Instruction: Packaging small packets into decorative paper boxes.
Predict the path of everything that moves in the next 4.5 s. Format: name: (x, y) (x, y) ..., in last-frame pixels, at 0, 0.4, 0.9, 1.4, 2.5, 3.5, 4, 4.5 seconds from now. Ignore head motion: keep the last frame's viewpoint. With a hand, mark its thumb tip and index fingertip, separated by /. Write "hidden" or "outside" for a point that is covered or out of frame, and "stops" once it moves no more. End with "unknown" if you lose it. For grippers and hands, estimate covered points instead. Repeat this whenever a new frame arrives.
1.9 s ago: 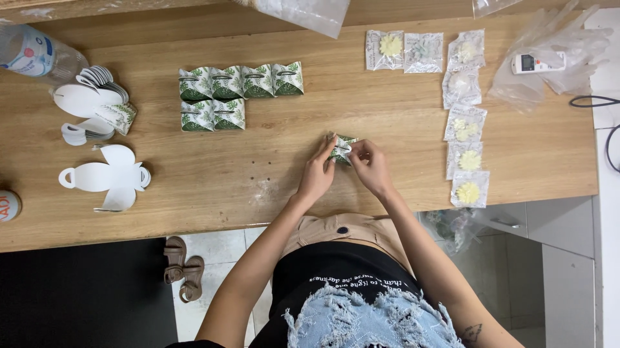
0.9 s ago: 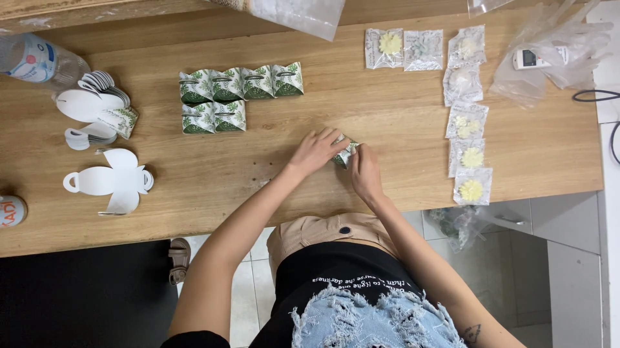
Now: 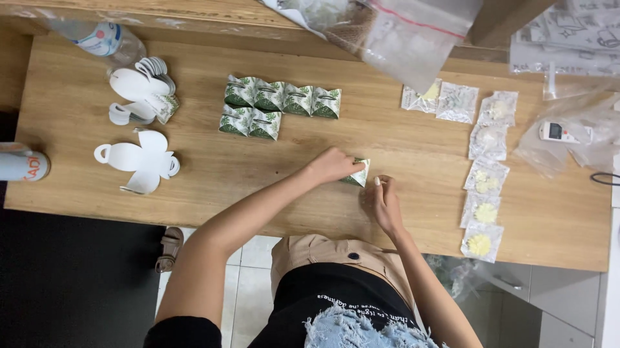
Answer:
green leaf-print paper box: (356, 172) (303, 135) (300, 131) (294, 126) stops
foldable leaf-print paper box with white inside: (148, 160) (148, 160) (148, 160) (148, 160) (149, 165) (150, 166) (249, 167) (374, 176)
left hand: (350, 165)/(355, 163) (294, 125)/(301, 129) (292, 121)/(292, 123) (282, 125)/(268, 117) (145, 190)/(112, 189) (104, 190)/(103, 193) (174, 186)/(180, 192) (322, 167)/(317, 169)
right hand: (378, 181)/(376, 181) (374, 184)/(372, 180) (373, 184)/(371, 180) (369, 185)/(365, 179) (316, 203)/(314, 196) (326, 196)/(323, 192) (339, 187)/(333, 183) (384, 192)/(372, 185)

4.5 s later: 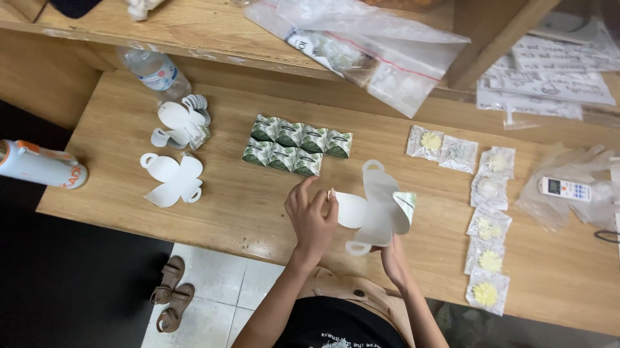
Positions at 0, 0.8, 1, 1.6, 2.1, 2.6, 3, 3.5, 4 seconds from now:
foldable leaf-print paper box with white inside: (378, 211) (364, 209) (366, 208) (380, 207) (380, 207) (380, 207) (380, 207) (365, 205) (359, 217)
clear packet with yellow flower: (486, 293) (472, 276) (474, 274) (453, 263) (413, 248) (405, 239) (388, 224) (375, 204) (363, 216)
left hand: (331, 196)/(326, 198) (340, 212)/(327, 214) (345, 216)/(329, 212) (407, 261)/(397, 247) (398, 251)/(396, 254) (399, 253)/(393, 256) (377, 234)/(372, 245) (355, 224)/(343, 224) (341, 224)/(328, 214)
right hand: (388, 227)/(376, 221) (478, 259)/(504, 263) (469, 270)/(500, 273) (453, 259)/(455, 253) (425, 241)/(412, 241) (416, 235)/(403, 234) (404, 220)/(392, 219) (389, 193)/(390, 202) (362, 202)/(364, 200)

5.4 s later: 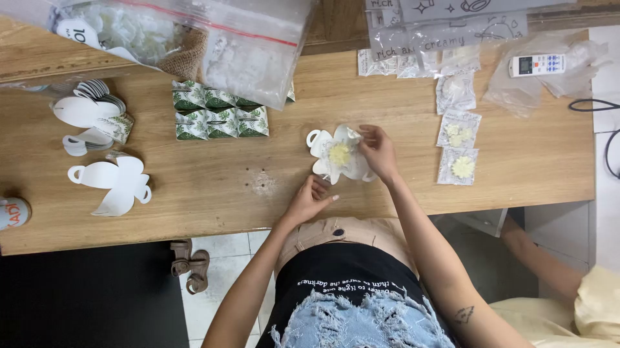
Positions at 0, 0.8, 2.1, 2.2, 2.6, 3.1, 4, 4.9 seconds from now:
foldable leaf-print paper box with white inside: (338, 157) (337, 145) (331, 136) (331, 136) (335, 135) (339, 157) (343, 162) (331, 154)
clear packet with yellow flower: (339, 155) (337, 142) hidden hidden hidden hidden hidden hidden
left hand: (336, 199)/(322, 183) (323, 142)/(314, 142) (342, 150)/(337, 120) (341, 149)/(337, 119) (341, 151)/(338, 123) (336, 165)/(334, 153) (329, 160)/(324, 158) (321, 171)/(306, 151)
right hand: (361, 145)/(362, 129) (354, 154)/(358, 151) (346, 151)/(342, 136) (345, 150)/(344, 137) (340, 142)/(340, 139) (339, 162)/(340, 160) (339, 165)/(340, 156) (347, 156)/(344, 152)

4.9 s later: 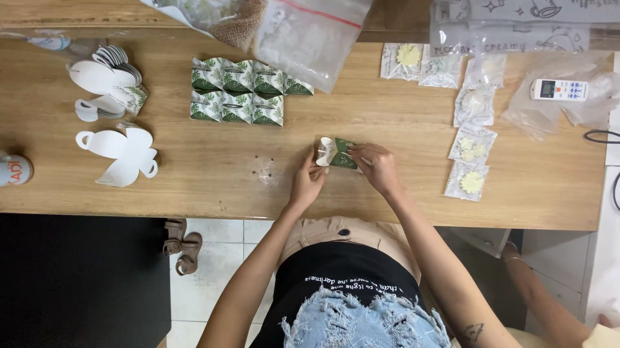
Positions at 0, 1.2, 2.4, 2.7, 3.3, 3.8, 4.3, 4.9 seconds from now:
left hand: (327, 170)/(313, 148) (341, 157)/(342, 135) (316, 150)/(321, 139) (300, 156)/(289, 143) (317, 143)/(314, 134) (330, 151)/(324, 134) (344, 157)/(331, 131) (339, 152)/(330, 131)
right hand: (354, 157)/(352, 153) (356, 165)/(355, 145) (351, 169)/(341, 136) (340, 170)/(345, 135) (345, 156)/(349, 137) (346, 159)/(348, 136) (353, 141)/(358, 142) (354, 140)/(355, 142)

